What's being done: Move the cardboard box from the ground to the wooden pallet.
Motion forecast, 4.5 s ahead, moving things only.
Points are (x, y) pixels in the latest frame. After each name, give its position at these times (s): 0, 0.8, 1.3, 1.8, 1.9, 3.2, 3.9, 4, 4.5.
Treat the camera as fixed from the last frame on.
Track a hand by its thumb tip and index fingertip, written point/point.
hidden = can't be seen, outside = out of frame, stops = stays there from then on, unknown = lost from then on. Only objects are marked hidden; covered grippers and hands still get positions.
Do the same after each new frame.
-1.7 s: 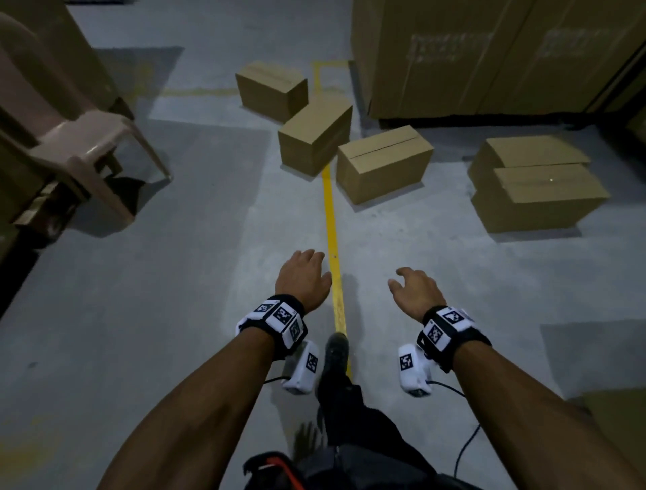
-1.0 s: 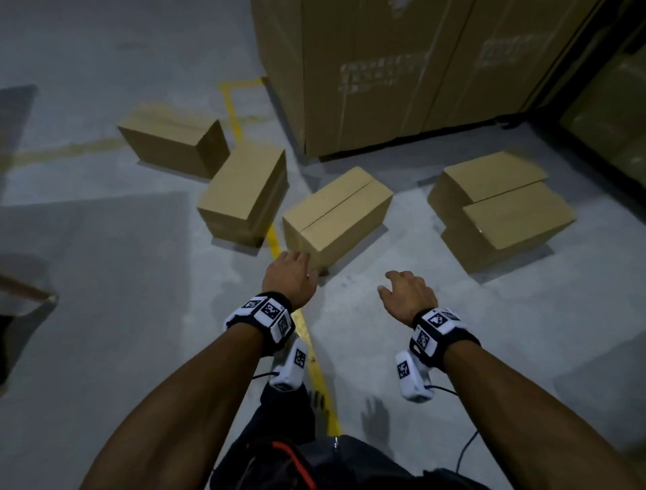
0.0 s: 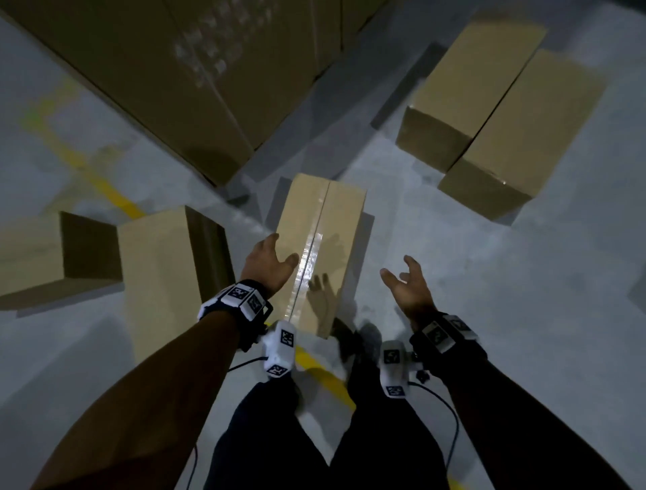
taped cardboard box: (316, 253) (316, 252) (322, 236) (382, 212) (391, 222) outside hidden hidden hidden
left hand: (295, 253)/(274, 234) (297, 245)/(284, 222) (297, 233)/(282, 201) (337, 198)/(321, 123) (345, 201)/(330, 117) unknown
right hand: (381, 268)/(404, 256) (325, 253)/(358, 237) (326, 243)/(367, 228) (392, 235)/(496, 215) (404, 243)/(522, 226) unknown

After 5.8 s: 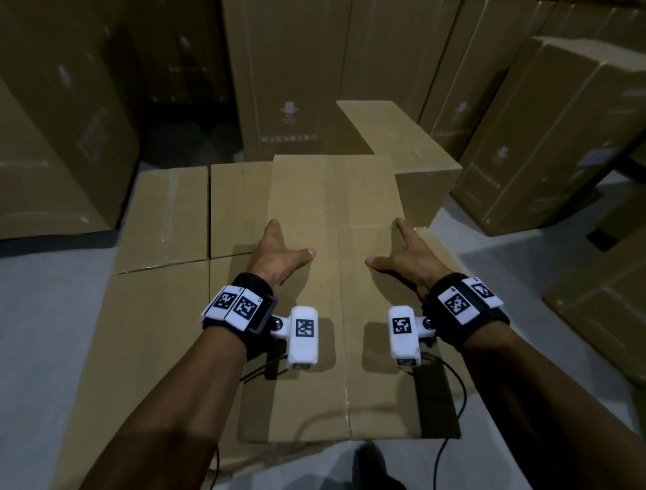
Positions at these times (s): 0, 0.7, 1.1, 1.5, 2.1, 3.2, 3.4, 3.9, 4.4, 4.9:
taped cardboard box: (341, 288) (349, 231) (352, 229) (357, 221) (366, 230) (346, 177) (345, 176) (342, 176) (336, 165) (332, 154)
left hand: (314, 247)/(273, 219) (334, 203)/(293, 189) (333, 202)/(301, 189) (341, 226)/(314, 208) (350, 244)/(322, 222) (342, 227)/(333, 202) (357, 224)/(348, 195) (365, 223)/(354, 191) (357, 205)/(346, 177) (358, 184)/(343, 166)
right hand: (366, 256)/(399, 216) (372, 205)/(385, 181) (374, 203)/(383, 182) (388, 230)/(389, 216) (374, 298)/(367, 254) (356, 217)/(353, 198) (390, 187)/(384, 185) (392, 186)/(389, 160) (391, 192)/(385, 161) (384, 193)/(384, 160)

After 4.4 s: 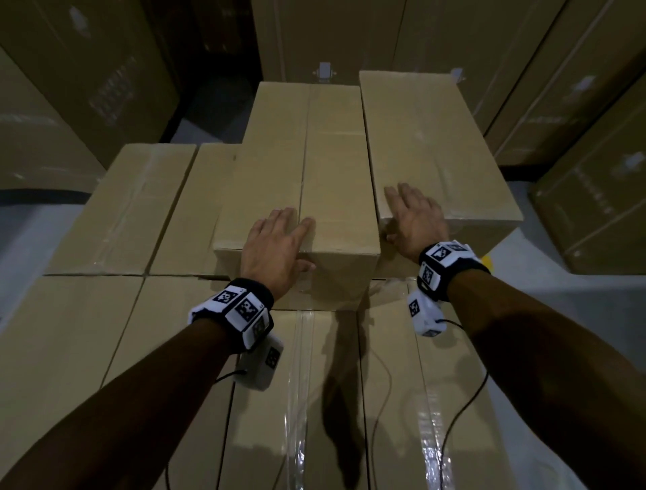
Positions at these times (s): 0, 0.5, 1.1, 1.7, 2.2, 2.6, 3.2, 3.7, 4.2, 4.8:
taped cardboard box: (303, 187) (304, 169) (305, 165) (304, 167) (304, 168) (303, 165) (291, 156) stops
left hand: (314, 260)/(307, 212) (327, 224)/(314, 190) (328, 216)/(318, 185) (328, 218)/(319, 185) (329, 220)/(319, 187) (327, 223)/(318, 187) (321, 378)/(313, 345) outside outside outside
right hand: (390, 236)/(391, 186) (375, 238)/(389, 184) (366, 223)/(388, 184) (364, 226)/(387, 182) (357, 227)/(379, 185) (361, 228)/(378, 185) (405, 414)/(424, 381) outside outside outside

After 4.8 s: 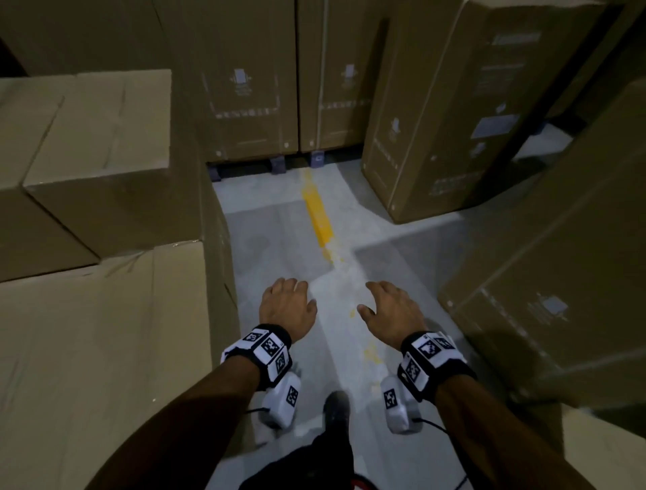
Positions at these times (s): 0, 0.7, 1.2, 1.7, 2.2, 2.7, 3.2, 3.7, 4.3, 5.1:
left hand: (313, 294)/(303, 281) (270, 171)/(256, 168) (209, 112)/(182, 100) (172, 108)/(137, 101) (171, 105)/(135, 115) (171, 112)/(135, 117) (194, 130)/(162, 119) (246, 163)/(230, 172) (349, 255)/(347, 269) outside
right hand: (361, 301)/(370, 279) (307, 165)/(306, 156) (237, 105)/(233, 103) (158, 71)/(153, 60) (144, 86)/(135, 72) (145, 87)/(134, 75) (178, 91)/(161, 85) (222, 137)/(202, 138) (296, 234)/(281, 246) outside

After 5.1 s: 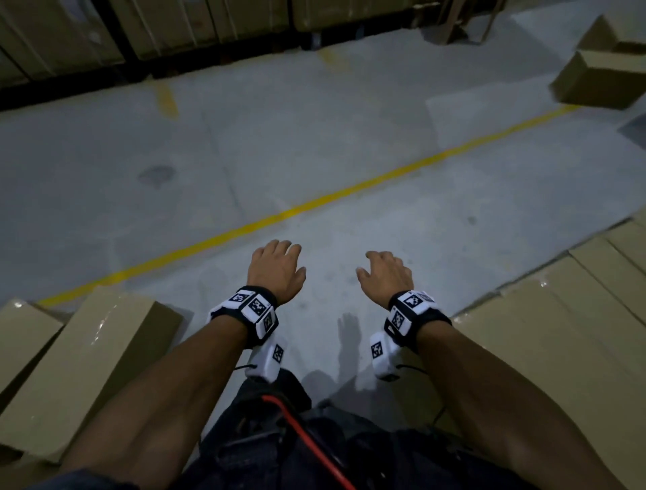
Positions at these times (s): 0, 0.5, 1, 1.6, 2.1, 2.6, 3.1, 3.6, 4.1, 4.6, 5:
left hand: (301, 269)/(296, 249) (348, 127)/(346, 121) (424, 83)/(425, 80) (545, 35)/(547, 34) outside outside outside outside outside outside outside
right hand: (361, 269)/(370, 255) (392, 147)/(404, 146) (465, 105)/(476, 111) (572, 59)/(582, 67) outside outside outside outside outside outside outside

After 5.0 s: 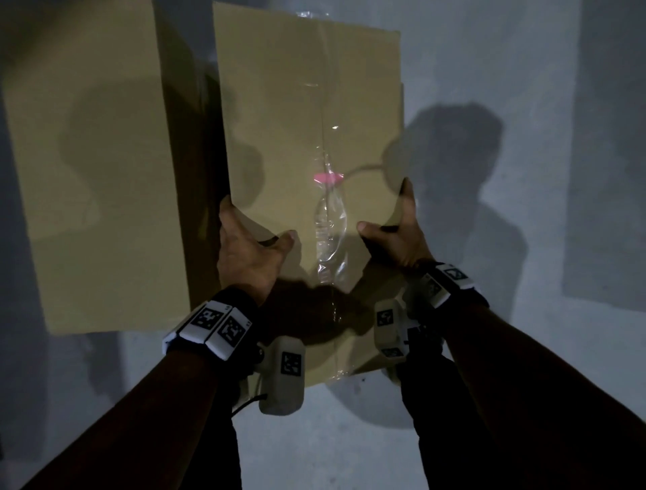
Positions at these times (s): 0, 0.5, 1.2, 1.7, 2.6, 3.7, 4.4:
cardboard box with pink sticker: (318, 192) (456, 146) hidden hidden hidden hidden hidden
left hand: (290, 233)/(229, 195) (501, 184)/outside unknown
right hand: (357, 225)/(405, 180) (612, 230)/outside unknown

